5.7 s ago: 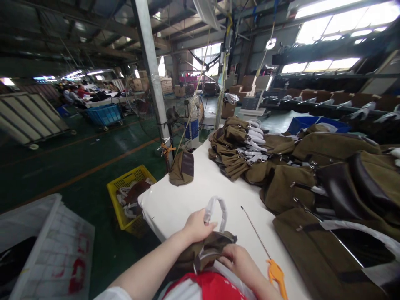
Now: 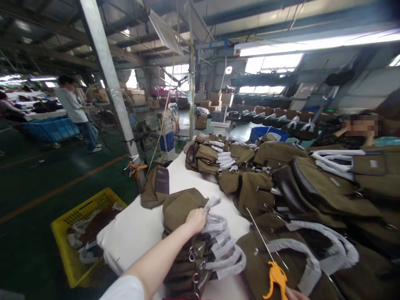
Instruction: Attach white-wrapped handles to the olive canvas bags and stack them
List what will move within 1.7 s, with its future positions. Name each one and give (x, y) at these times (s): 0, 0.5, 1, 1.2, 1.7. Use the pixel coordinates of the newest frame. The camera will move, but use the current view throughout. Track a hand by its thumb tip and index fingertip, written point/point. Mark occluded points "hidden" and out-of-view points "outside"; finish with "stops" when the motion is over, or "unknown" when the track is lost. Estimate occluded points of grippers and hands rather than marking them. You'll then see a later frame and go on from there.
olive canvas bag with white handles: (184, 212) (209, 264) (199, 258) (196, 250) (198, 248)
left hand: (207, 211)/(205, 215) (216, 245)/(215, 272) (205, 235)/(207, 254) (202, 224)/(204, 243) (202, 215)/(203, 230)

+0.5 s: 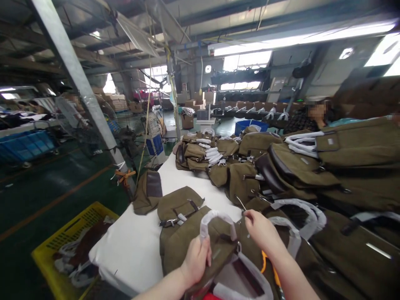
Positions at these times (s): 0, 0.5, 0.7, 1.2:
olive canvas bag with white handles: (203, 254) (194, 252) (190, 245) (192, 242)
left hand: (207, 235)/(209, 260) (196, 229)/(201, 246) (193, 219)/(197, 237) (192, 210)/(194, 225)
right hand: (249, 219)/(244, 217) (228, 231)/(225, 235) (209, 252)/(205, 252) (222, 250)/(211, 238)

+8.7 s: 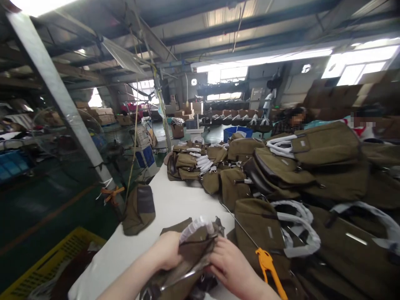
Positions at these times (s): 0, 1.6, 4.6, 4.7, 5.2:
orange air blow gun: (265, 261) hidden hidden hidden (262, 233)
olive canvas bag with white handles: (188, 262) (159, 239) (246, 227) stops
olive canvas bag with white handles: hidden (195, 238) (195, 238) (195, 238) (179, 249)

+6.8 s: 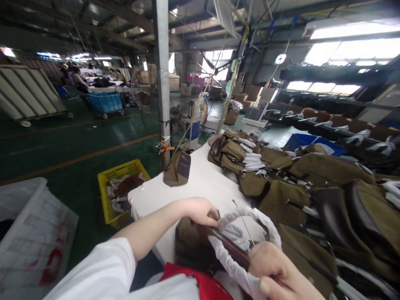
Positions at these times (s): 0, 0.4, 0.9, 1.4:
olive canvas bag with white handles: (209, 242) (213, 248) (239, 238) (252, 239)
left hand: (219, 232)/(219, 226) (237, 236)/(232, 240) (232, 215)/(232, 231) (235, 222)/(237, 245)
right hand: (260, 289)/(258, 293) (234, 262)/(232, 247) (220, 257)/(215, 252) (258, 236)/(254, 240)

